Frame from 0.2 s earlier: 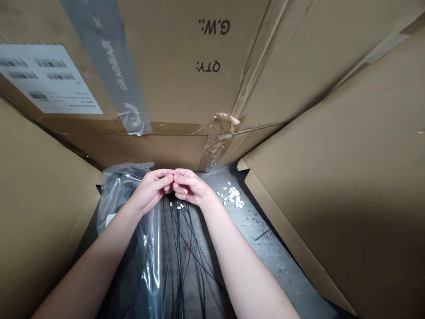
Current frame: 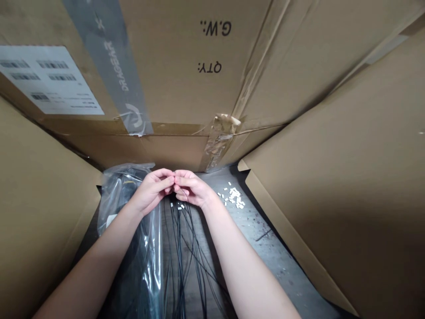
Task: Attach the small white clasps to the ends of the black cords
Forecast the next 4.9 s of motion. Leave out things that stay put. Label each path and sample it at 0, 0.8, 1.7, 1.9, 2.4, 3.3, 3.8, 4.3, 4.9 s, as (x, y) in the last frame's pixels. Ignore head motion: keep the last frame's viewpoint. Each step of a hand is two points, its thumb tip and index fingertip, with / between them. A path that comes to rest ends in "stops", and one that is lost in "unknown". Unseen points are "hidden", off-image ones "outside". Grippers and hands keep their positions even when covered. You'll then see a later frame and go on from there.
bunch of thin black cords: (183, 241) (183, 240) (183, 249) (182, 247) (182, 238) (181, 224) (180, 221) (179, 220) (181, 226)
small white clasp: hidden hidden (203, 191) (203, 191) (195, 185) (181, 174) (178, 173) (177, 175) (176, 177)
left hand: (176, 179)/(175, 176) (178, 179)/(176, 181) (181, 180)/(181, 183) (182, 180)/(180, 184) (183, 182)/(179, 184) (183, 178)/(183, 180) (182, 176)/(180, 181) stops
right hand: (173, 180)/(177, 182) (174, 182)/(179, 182) (215, 198)/(213, 194) (210, 195)/(208, 193) (196, 181)/(194, 184) (180, 175)/(181, 174) (178, 177)/(178, 176) stops

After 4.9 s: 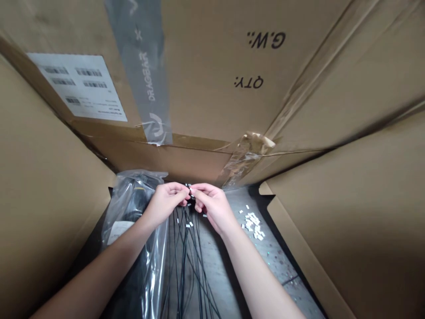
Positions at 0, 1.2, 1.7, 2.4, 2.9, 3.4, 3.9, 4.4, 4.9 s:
bunch of thin black cords: (189, 248) (188, 253) (189, 256) (190, 259) stops
left hand: (194, 191)/(190, 194) (193, 193)/(190, 195) (193, 193)/(190, 195) (194, 196)/(191, 194) (190, 197)/(190, 197) stops

